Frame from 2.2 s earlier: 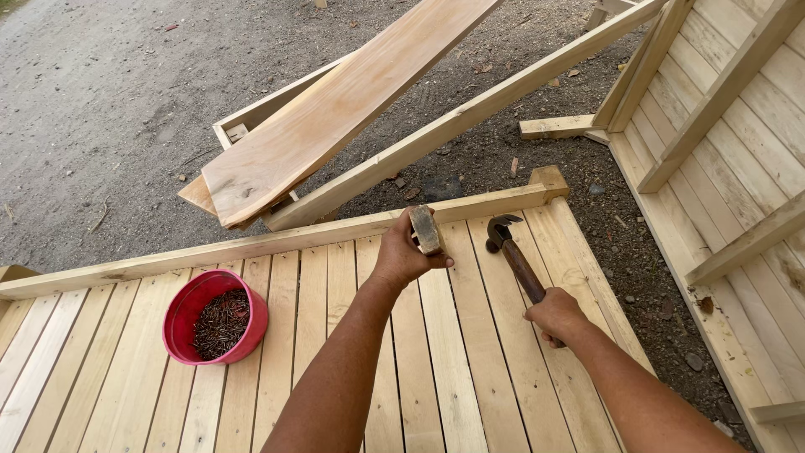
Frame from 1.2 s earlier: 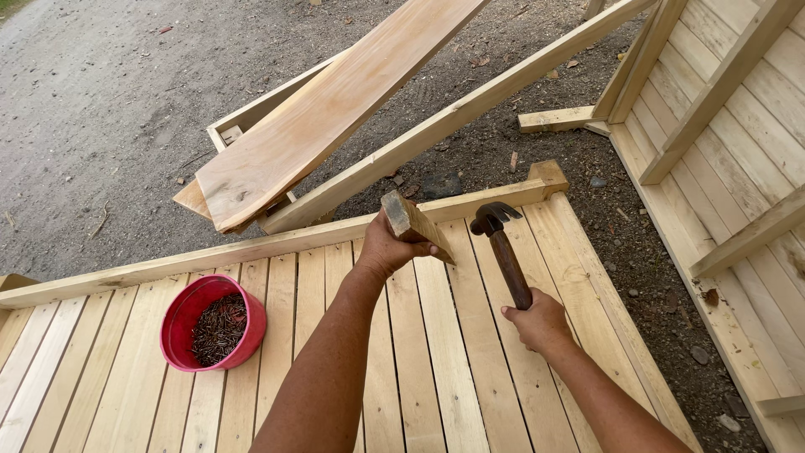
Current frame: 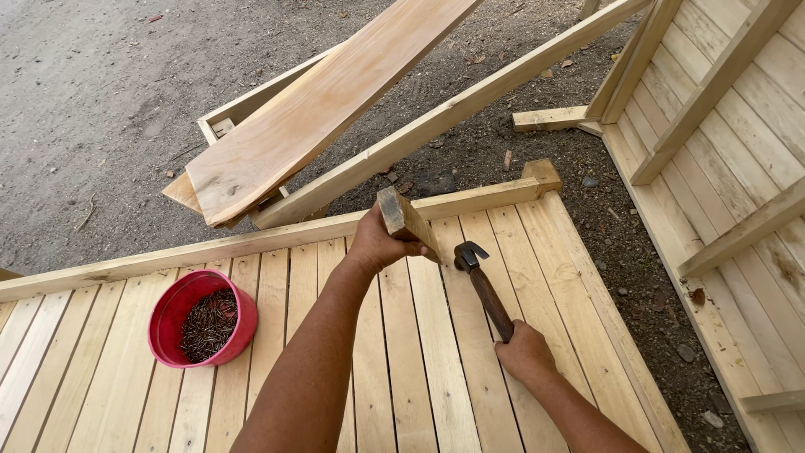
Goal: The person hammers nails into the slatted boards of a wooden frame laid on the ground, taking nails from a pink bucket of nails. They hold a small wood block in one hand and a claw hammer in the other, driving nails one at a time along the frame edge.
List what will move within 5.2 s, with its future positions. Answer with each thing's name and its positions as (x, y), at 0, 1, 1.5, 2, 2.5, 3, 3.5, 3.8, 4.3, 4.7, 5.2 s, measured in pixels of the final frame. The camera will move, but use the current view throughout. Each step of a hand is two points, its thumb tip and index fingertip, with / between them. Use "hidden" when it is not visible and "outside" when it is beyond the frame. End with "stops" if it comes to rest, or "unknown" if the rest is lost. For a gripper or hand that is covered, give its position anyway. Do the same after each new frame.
claw hammer with dark wooden handle: (487, 294) (477, 251) (513, 227) (496, 270) (490, 269) (478, 253) (487, 253) (478, 236) (481, 246) (488, 246) (517, 201)
wedge-shaped wood block: (406, 223) (430, 232) (430, 223) (430, 225) (410, 213) (408, 212) (415, 211) (424, 207) stops
left hand: (428, 252)/(402, 198) (451, 251)/(431, 198) (452, 253)/(431, 197) (455, 258)/(433, 204) (430, 244)/(407, 184) (427, 244)/(404, 186) (431, 244)/(414, 185) (441, 240)/(425, 188) stops
right hand: (499, 347)/(508, 341) (473, 305)/(488, 295) (501, 277)/(518, 277) (494, 318)/(506, 318) (490, 314)/(504, 312) (481, 300)/(493, 300) (485, 295)/(497, 290) (477, 276)/(492, 277) (481, 289)/(497, 295) (489, 295)/(499, 297) (491, 245)/(506, 255)

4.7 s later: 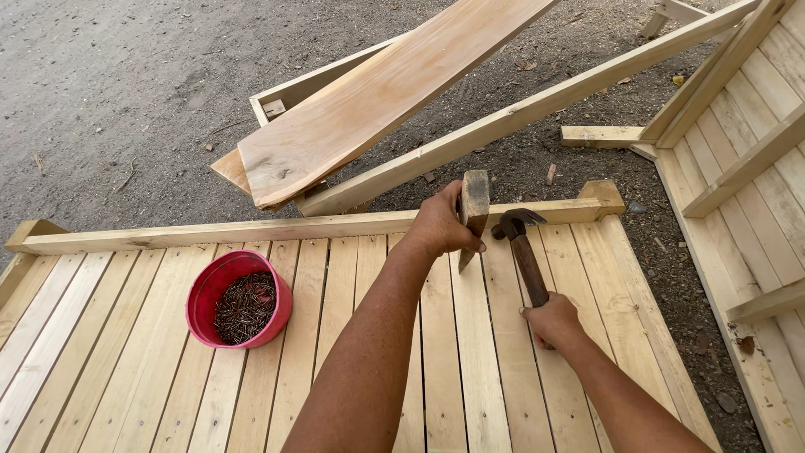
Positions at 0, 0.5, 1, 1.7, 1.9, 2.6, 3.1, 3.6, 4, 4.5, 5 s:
claw hammer with dark wooden handle: (527, 262) (569, 221) (554, 226) (535, 247) (527, 256) (528, 278) (528, 232) (508, 246) (524, 242) (515, 251) (504, 296)
wedge-shaped wood block: (474, 213) (474, 214) (463, 216) (465, 218) (460, 218) (432, 236) (444, 225) (441, 231) (445, 227) (451, 228) (444, 231)
left hand: (488, 253)/(477, 193) (487, 253)/(475, 192) (479, 253)/(462, 186) (482, 257)/(469, 195) (478, 256)/(462, 193) (454, 274)/(440, 220) (464, 262)/(446, 198) (460, 262)/(445, 203) (464, 264)/(448, 203) (465, 267)/(452, 203) (470, 255)/(440, 206)
right hand: (521, 312)/(532, 316) (535, 262)/(549, 275) (539, 279)/(553, 290) (527, 291)/(540, 286) (531, 306)/(542, 307) (531, 329)/(542, 328) (523, 296)/(545, 303) (508, 313)/(530, 316) (520, 300)/(536, 289) (509, 303)/(525, 310) (513, 349)/(521, 343)

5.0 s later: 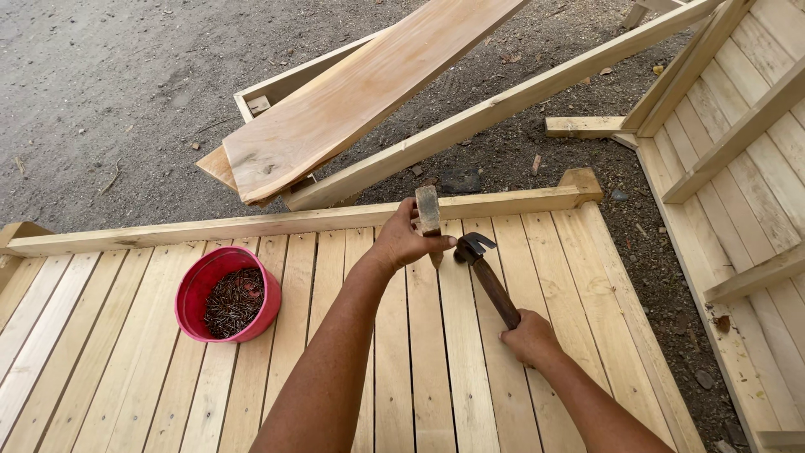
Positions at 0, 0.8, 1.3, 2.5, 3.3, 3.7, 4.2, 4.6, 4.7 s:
claw hammer with dark wooden handle: (492, 284) (509, 216) (522, 222) (494, 217) (501, 228) (483, 261) (486, 288) (478, 267) (479, 267)
wedge-shaped wood block: (430, 221) (432, 218) (433, 220) (437, 221) (437, 222) (446, 226) (475, 255) (397, 200) (391, 213)
left hand: (456, 245)/(426, 197) (452, 247)/(432, 193) (453, 249)/(434, 196) (455, 252)/(438, 197) (456, 253)/(439, 202) (464, 263)/(448, 208) (487, 290)/(476, 232) (426, 234)/(401, 174) (420, 244)/(396, 193)
right hand: (501, 336)/(509, 329) (497, 275)/(519, 282) (512, 279)/(531, 287) (485, 266)/(495, 264) (485, 264)/(496, 263) (487, 307)/(497, 304) (482, 319)/(488, 315) stops

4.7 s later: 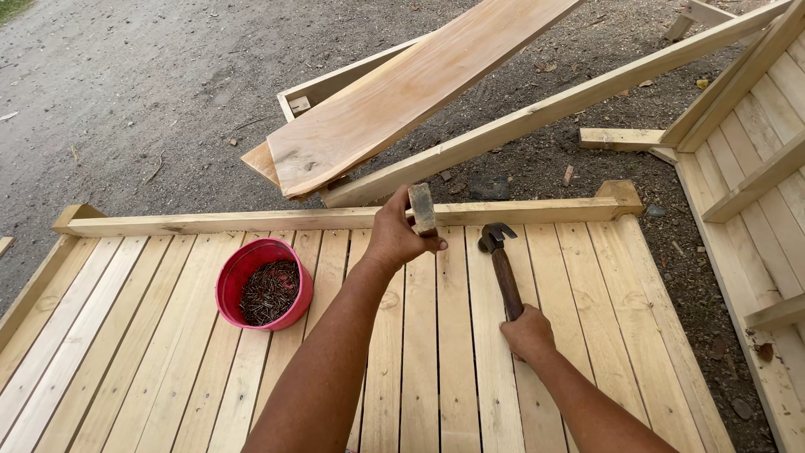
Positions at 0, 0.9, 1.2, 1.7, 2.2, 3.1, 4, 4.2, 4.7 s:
claw hammer with dark wooden handle: (506, 274) (507, 275) (506, 275) (507, 275) (491, 215) (484, 260) (488, 273) stops
wedge-shaped wood block: (424, 215) (413, 226) (428, 224) (422, 225) (425, 225) (435, 227) (441, 226) (450, 224) (458, 225)
left hand: (451, 247)/(429, 196) (432, 258)/(419, 199) (444, 258)/(431, 194) (442, 257)/(427, 195) (443, 260)/(427, 198) (451, 261)/(436, 200) (456, 261)/(442, 204) (465, 262)/(452, 208) (469, 263)/(456, 211)
right hand: (506, 327)/(511, 321) (505, 328)/(513, 321) (504, 328)/(514, 322) (505, 326)/(516, 320) (483, 266)/(495, 265) (490, 309)/(501, 305) (502, 324)/(507, 316) stops

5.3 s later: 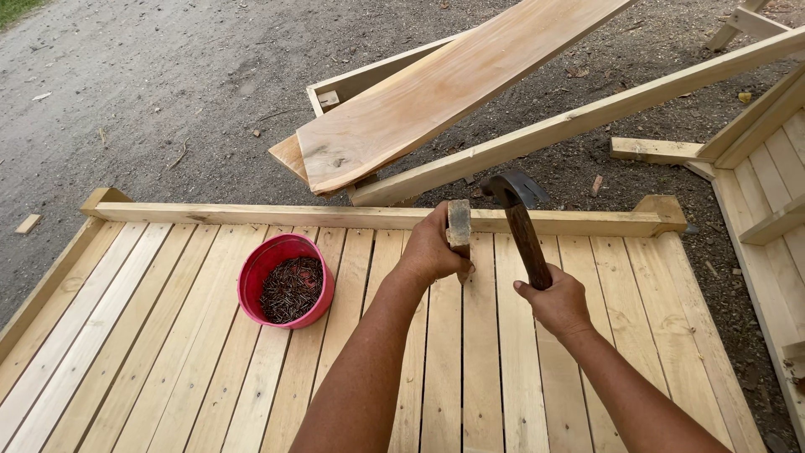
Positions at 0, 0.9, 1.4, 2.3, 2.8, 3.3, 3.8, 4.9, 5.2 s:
claw hammer with dark wooden handle: (523, 235) (509, 264) (532, 212) (506, 270) (506, 296) (584, 256) (566, 254) (501, 274) (501, 294)
wedge-shaped wood block: (459, 233) (467, 233) (464, 235) (456, 233) (476, 250) (463, 234) (452, 235) (459, 239) (453, 243)
left hand: (476, 271)/(467, 218) (482, 273)/(472, 220) (479, 273)/(469, 222) (472, 274)/(463, 217) (485, 287)/(480, 236) (479, 276)/(471, 216) (471, 274)/(459, 212) (475, 279)/(465, 223) (475, 283)/(461, 230)
right hand: (516, 287)/(528, 287) (516, 316)/(524, 311) (512, 264)/(528, 271) (510, 321)/(519, 319) (510, 343)/(520, 341) (564, 302)/(576, 310) (564, 306)/(578, 309) (510, 327)/(517, 322) (501, 351)/(510, 345)

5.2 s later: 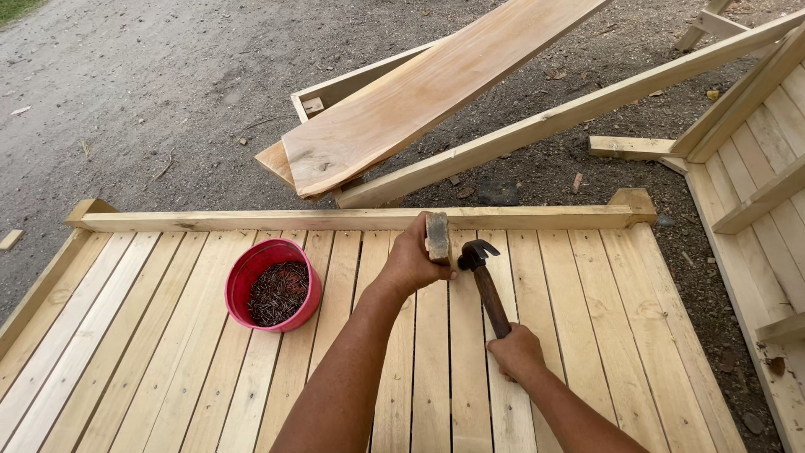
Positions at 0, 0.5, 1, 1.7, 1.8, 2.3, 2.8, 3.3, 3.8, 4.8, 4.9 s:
claw hammer with dark wooden handle: (488, 291) (498, 309) (488, 289) (490, 288) (491, 288) (492, 289) (476, 256) (466, 252) (477, 257) (476, 227) (482, 202)
wedge-shaped wood block: (439, 242) (503, 273) (416, 229) (416, 255) (418, 256) (413, 257) (413, 256) (417, 258) (417, 258) (389, 264) (404, 268)
left hand: (461, 280)/(446, 229) (498, 305)/(494, 255) (435, 268)/(419, 211) (433, 287)/(420, 233) (434, 289)/(422, 233) (426, 286)/(415, 234) (427, 287)/(416, 234) (431, 291)/(420, 235) (432, 290)/(418, 234) (396, 296)/(392, 239) (406, 306)/(408, 242)
right hand: (490, 346)/(499, 340) (491, 342)/(498, 341) (489, 344)/(498, 339) (490, 344)/(500, 340) (491, 344)/(499, 341) (490, 344)/(501, 341) (478, 304)/(490, 304) (473, 295)/(485, 296) (482, 303)/(493, 305) (472, 273)/(487, 278) (471, 254)/(488, 260)

